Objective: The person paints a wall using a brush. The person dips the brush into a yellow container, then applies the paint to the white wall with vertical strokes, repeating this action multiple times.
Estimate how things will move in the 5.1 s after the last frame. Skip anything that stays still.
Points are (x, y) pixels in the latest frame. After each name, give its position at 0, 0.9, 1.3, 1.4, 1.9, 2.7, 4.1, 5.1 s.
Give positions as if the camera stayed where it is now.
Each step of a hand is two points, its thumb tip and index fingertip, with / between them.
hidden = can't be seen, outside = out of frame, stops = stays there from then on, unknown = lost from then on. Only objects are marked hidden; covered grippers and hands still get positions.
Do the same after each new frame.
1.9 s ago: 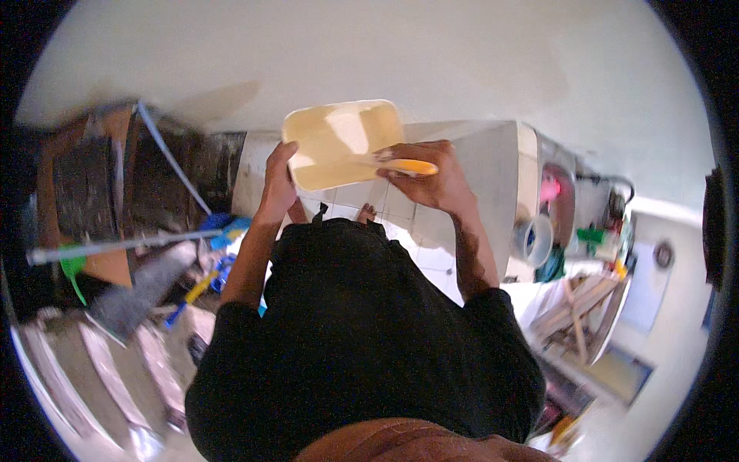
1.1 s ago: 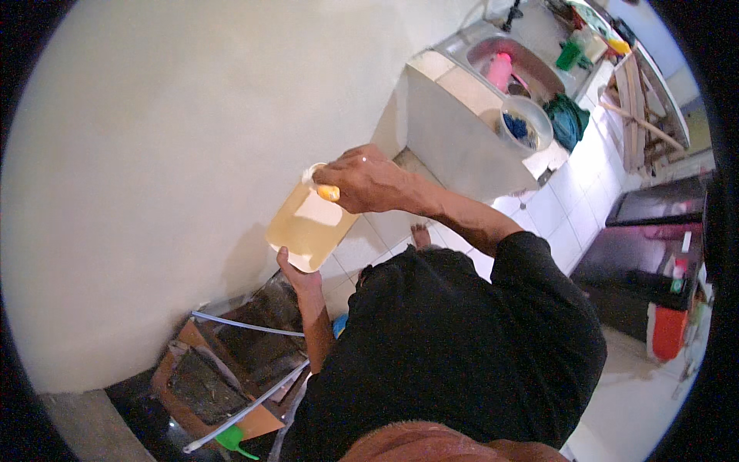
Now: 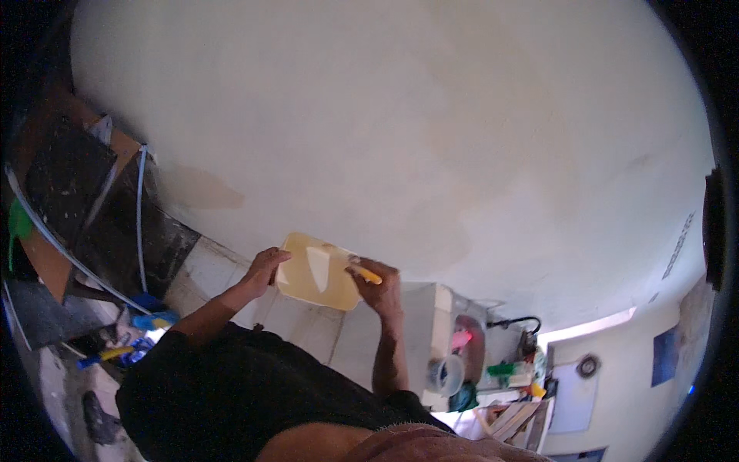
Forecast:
yellow plastic paint container: (319, 271) (309, 281) (297, 278) (283, 275) (232, 247) (203, 219) (199, 219) (221, 226)
paintbrush with yellow handle: (351, 266) (341, 263) (415, 243) (427, 217) outside outside outside outside
left hand: (286, 254)/(285, 261) (269, 260)/(278, 263) (253, 262)/(264, 262) (241, 260)/(253, 260) (190, 228)/(204, 232) (163, 201)/(184, 203) (158, 200)/(179, 201) (178, 207)/(198, 208)
right hand: (351, 273)/(354, 263) (340, 274)/(345, 262) (411, 241)/(415, 237) (425, 215)/(428, 212) outside outside outside outside

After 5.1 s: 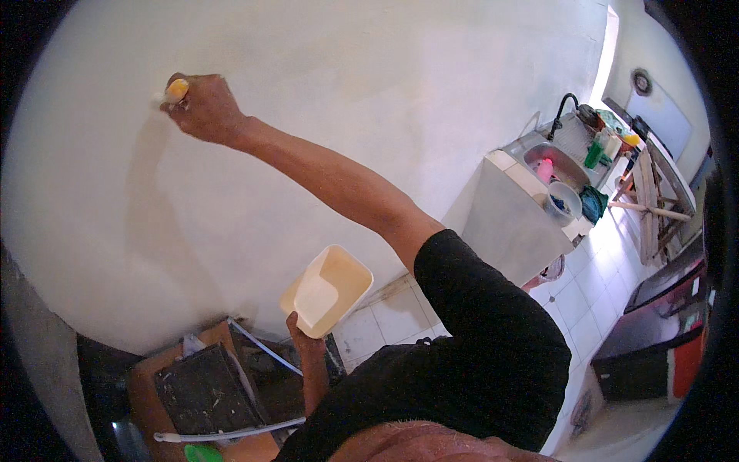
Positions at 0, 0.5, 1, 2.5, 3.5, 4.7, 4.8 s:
yellow plastic paint container: (328, 291) (333, 294) (349, 285) (368, 280) (367, 277) (329, 286) (324, 288)
paintbrush with yellow handle: (172, 94) (436, 42) (356, 258) (361, 248) (391, 247) (266, 85) (324, 59)
left hand: (292, 314)/(303, 300) (296, 313)/(308, 302) (312, 299)/(322, 290) (328, 293)/(338, 289) (327, 292)/(336, 287) (294, 306)/(306, 294) (289, 309)/(301, 296)
right hand: (163, 109)/(173, 100) (430, 38)/(435, 42) (356, 273)/(355, 260) (361, 257)/(357, 245) (387, 251)/(388, 239) (247, 94)/(257, 89) (306, 61)/(313, 59)

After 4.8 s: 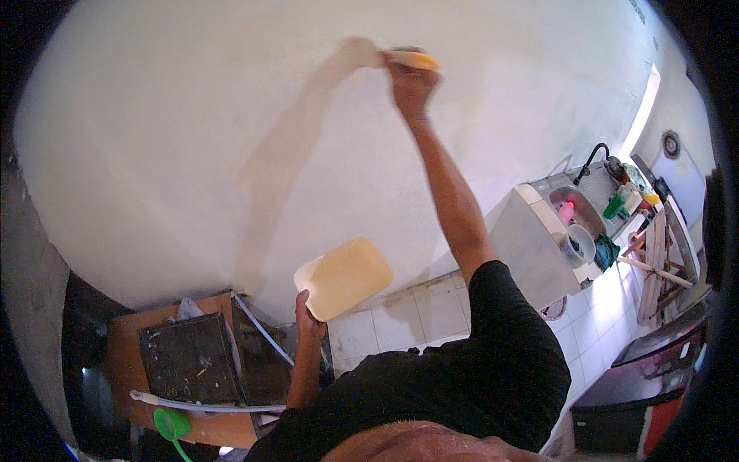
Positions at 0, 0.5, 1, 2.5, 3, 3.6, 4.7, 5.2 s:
yellow plastic paint container: (343, 278) (330, 283) (329, 287) (327, 284) (371, 281) (384, 293) (382, 278) (381, 278)
paintbrush with yellow handle: (402, 59) (288, 77) (482, 78) (484, 84) (403, 256) (395, 261) (404, 248) (408, 263)
left hand: (305, 291)/(318, 282) (292, 296)/(305, 285) (290, 299)/(303, 289) (301, 306)/(296, 293) (332, 291)/(341, 283) (346, 301)/(357, 296) (348, 288)/(354, 288) (345, 291)/(354, 289)
right hand: (385, 56)/(391, 56) (276, 85)/(286, 77) (470, 67)/(477, 74) (476, 80)/(480, 88) (405, 266)/(402, 254) (397, 268)/(396, 254) (404, 252)/(402, 242) (408, 276)/(404, 266)

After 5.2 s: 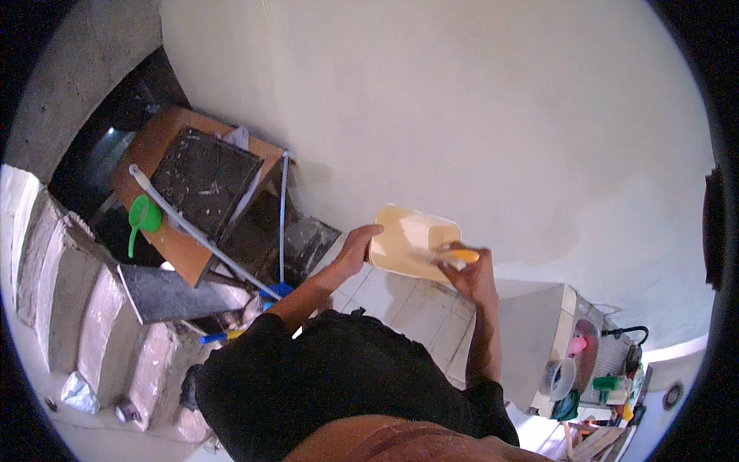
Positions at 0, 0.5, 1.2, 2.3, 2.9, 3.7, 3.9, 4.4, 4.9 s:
yellow plastic paint container: (413, 245) (425, 260) (388, 246) (360, 216) (339, 203) (327, 205) (324, 206) (326, 207) (326, 215)
paintbrush with yellow handle: (447, 254) (477, 257) (417, 227) (429, 141) outside outside (515, 8) outside outside
left hand: (378, 228)/(386, 233) (391, 248)/(398, 253) (353, 222)/(362, 228) (323, 200)/(336, 204) (299, 190)/(316, 193) (285, 196)/(303, 197) (285, 196)/(302, 198) (285, 199)/(301, 196) (286, 205)/(304, 205)
right hand: (437, 263)/(442, 253) (470, 259)/(474, 251) (412, 231)/(419, 221) (425, 141)/(432, 145) outside outside outside outside outside

